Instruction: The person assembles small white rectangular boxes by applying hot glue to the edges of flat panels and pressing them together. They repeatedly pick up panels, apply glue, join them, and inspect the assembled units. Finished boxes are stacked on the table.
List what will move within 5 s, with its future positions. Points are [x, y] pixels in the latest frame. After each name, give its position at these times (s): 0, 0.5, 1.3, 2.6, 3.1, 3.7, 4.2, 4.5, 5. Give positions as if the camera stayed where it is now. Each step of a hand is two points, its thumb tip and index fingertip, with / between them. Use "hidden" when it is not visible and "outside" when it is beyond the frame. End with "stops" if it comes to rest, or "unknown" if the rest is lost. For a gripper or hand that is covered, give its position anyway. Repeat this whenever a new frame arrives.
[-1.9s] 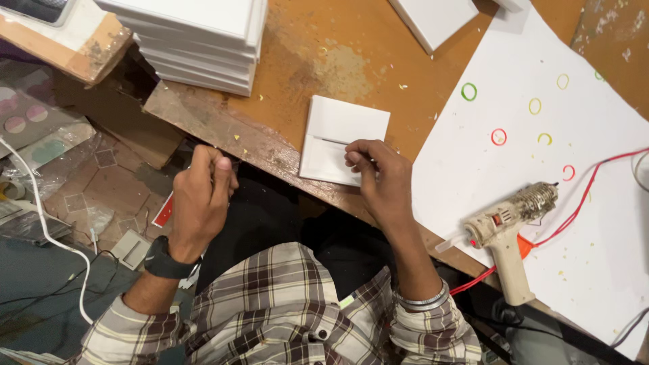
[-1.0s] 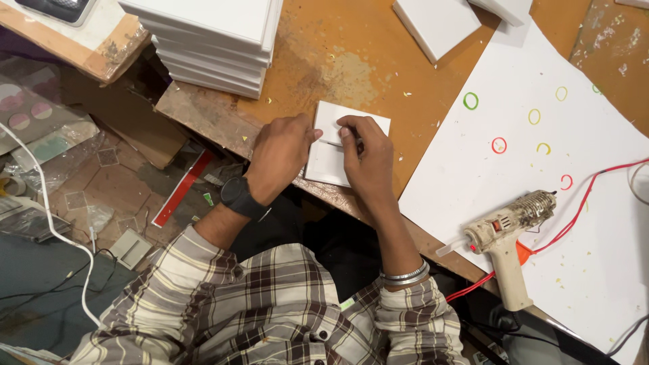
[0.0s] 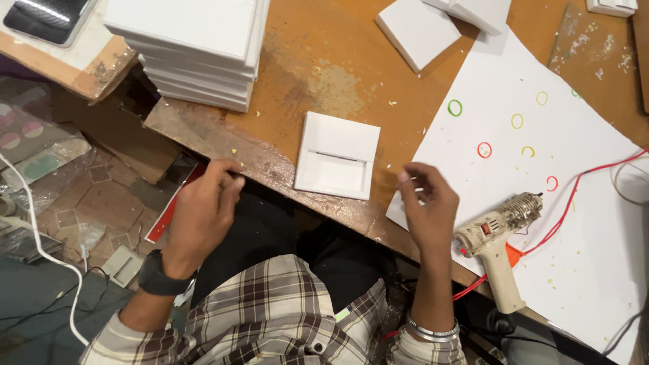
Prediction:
small white cardboard tray box: [338, 155] [339, 155] [335, 150] [306, 108] outside outside [265, 1] [381, 123] [373, 152]
left hand: [242, 181]/[238, 168] [313, 171]/[301, 144] [302, 171]/[297, 122] [250, 162]/[251, 86] outside outside outside [347, 121]/[332, 110] [338, 162]/[331, 148]
right hand: [402, 174]/[405, 167] [369, 183]/[374, 179] [376, 191]/[394, 180] [366, 188]/[361, 182] [359, 181]/[370, 170] [362, 186]/[364, 179] [367, 188]/[367, 181] [375, 203]/[387, 185] [350, 196]/[349, 174]

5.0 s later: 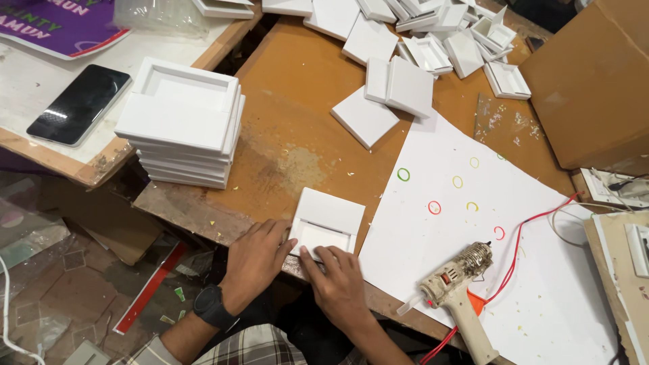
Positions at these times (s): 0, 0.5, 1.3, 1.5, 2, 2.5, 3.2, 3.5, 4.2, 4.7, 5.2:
small white cardboard tray box: [326, 227] [326, 229] [311, 229] [313, 231] [320, 230] [315, 237] [314, 235] [314, 236] [316, 236] [314, 236] [313, 231]
beige hot glue gun: [450, 282] [450, 282] [450, 282] [450, 282] [454, 281] [432, 297] [355, 290] [373, 313] [412, 285] [421, 286] [423, 252]
left hand: [294, 240]/[288, 228] [291, 238]/[289, 228] [285, 209]/[266, 190] [350, 245]/[311, 197] [321, 243]/[323, 207] [315, 231]/[314, 236] [314, 231]/[301, 239] [312, 230]/[300, 239] [316, 233]/[306, 243] [324, 246]/[310, 246] [308, 270]/[323, 242]
right hand: [309, 269]/[305, 249] [336, 281]/[343, 261] [326, 299]/[326, 292] [427, 281]/[457, 267] [431, 309]/[473, 290] [429, 327]/[415, 288] [358, 314]/[346, 310] [371, 340]/[362, 338] [402, 307]/[390, 309] [413, 310]/[399, 288] [413, 278]/[429, 247]

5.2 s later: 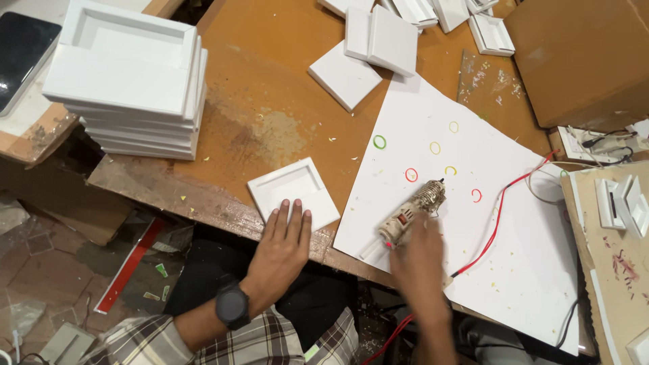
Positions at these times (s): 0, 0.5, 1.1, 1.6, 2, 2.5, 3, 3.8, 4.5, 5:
small white cardboard tray box: [293, 200] [289, 206] [293, 211] [109, 19] [121, 34] [114, 52] stops
small white cardboard tray box: [345, 76] [345, 76] [345, 76] [345, 76] [345, 76] [345, 76] [345, 76] [321, 112] [324, 214] [297, 241]
left hand: [290, 241]/[304, 211] [280, 265]/[282, 228] [263, 251]/[252, 224] [72, 50]/[56, 21] [81, 40]/[51, 22] [201, 57]/outside [200, 62]/[166, 5] [204, 56]/outside [273, 201]/[257, 157] [293, 202]/[299, 185]
right hand: [396, 243]/[413, 213] [324, 243]/[345, 201] [324, 237]/[333, 221] [343, 248]/[341, 239] [336, 259]/[332, 251] [314, 258]/[312, 251] [297, 245]/[294, 237] [297, 144]/[328, 98] [344, 222]/[341, 201] [329, 303]/[329, 280]

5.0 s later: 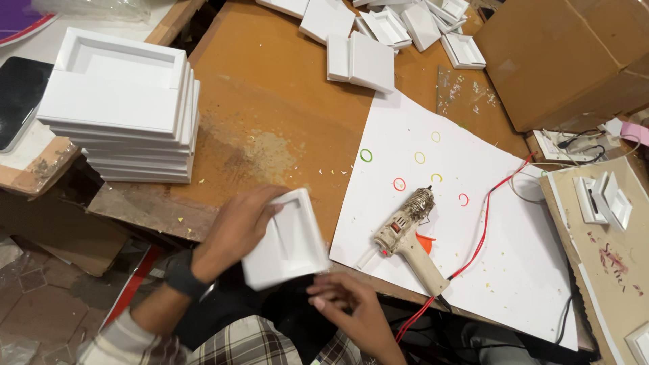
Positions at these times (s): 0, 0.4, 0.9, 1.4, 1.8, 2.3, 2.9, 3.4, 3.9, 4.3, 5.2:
small white cardboard tray box: [284, 240] [283, 199] [283, 196] [269, 192] [268, 193] [268, 194] [270, 194] [258, 193] [264, 196] stops
beige hot glue gun: [401, 227] [401, 227] [400, 226] [392, 270] [346, 277] [343, 281] [331, 289] [377, 280] [364, 277] [362, 273] [325, 296]
left hand: [280, 207]/[285, 192] [308, 207]/[318, 210] [297, 237]/[300, 221] [271, 232]/[266, 222] [273, 224]/[271, 225] [272, 224]/[271, 226] [272, 224]/[271, 226] [255, 229]/[256, 224] [287, 217]/[282, 219] stops
right hand: [320, 302]/[319, 281] [388, 277]/[421, 249] [393, 252]/[417, 231] [376, 305]/[361, 276] [335, 306]/[323, 289] [330, 308]/[321, 291] [319, 316]/[308, 298] [360, 305]/[348, 283] [348, 300]/[335, 284] [345, 297]/[333, 284] [314, 322]/[300, 316]

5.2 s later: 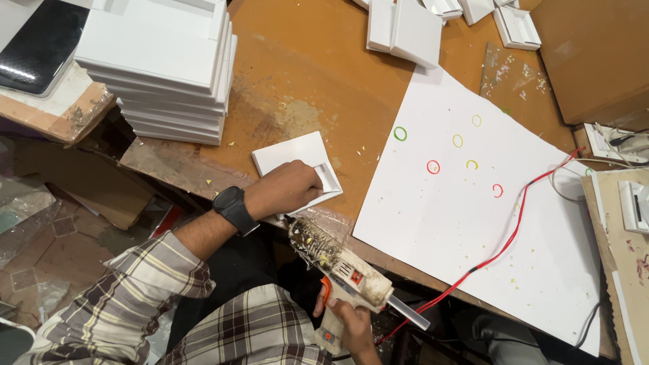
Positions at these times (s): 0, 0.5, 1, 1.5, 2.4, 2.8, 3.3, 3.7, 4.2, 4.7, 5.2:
small white cardboard tray box: [297, 171] [300, 174] [287, 173] [286, 173] [287, 174] [284, 177] [296, 175] [295, 178] [294, 178] [298, 177] [292, 175]
beige hot glue gun: [350, 277] [438, 280] [387, 268] [382, 263] [453, 252] [438, 216] stops
left hand: [319, 193]/[314, 193] [282, 210]/[282, 205] [317, 194]/[311, 197] [314, 193]/[311, 197] [308, 212]/[313, 197] [299, 211]/[305, 207] [300, 218]/[301, 208] [292, 217]/[299, 207] [295, 240]/[304, 211] [295, 233]/[306, 209] [319, 219]/[317, 210]
right hand: [335, 301]/[320, 292] [412, 299]/[394, 277] [366, 289]/[353, 273] [361, 284]/[347, 274] [431, 271]/[434, 247] [426, 244]/[441, 219] [312, 218]/[314, 201] [313, 219]/[311, 204] [319, 225]/[312, 206] [321, 181]/[336, 186] [317, 182]/[330, 190]

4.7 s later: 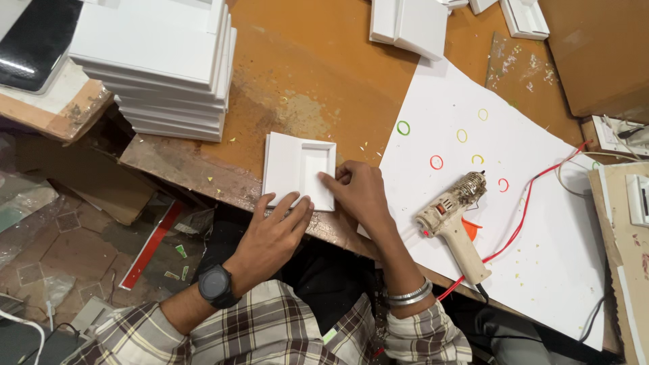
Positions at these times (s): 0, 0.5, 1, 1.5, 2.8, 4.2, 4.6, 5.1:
small white cardboard tray box: [299, 172] [293, 170] [294, 172] [293, 170] [295, 174] [294, 174] [294, 180] [303, 186]
left hand: [296, 229]/[307, 204] [320, 215]/[318, 205] [318, 217]/[326, 198] [315, 216]/[325, 201] [323, 214]/[327, 200] [323, 210]/[327, 197] [329, 218]/[330, 207] [323, 212]/[325, 199]
right hand: [322, 176]/[337, 181] [318, 176]/[331, 185] [324, 157]/[331, 170] [323, 148]/[329, 160] [356, 159]/[359, 185] [311, 142]/[313, 139] [302, 149]/[304, 143] [311, 155]/[312, 152]

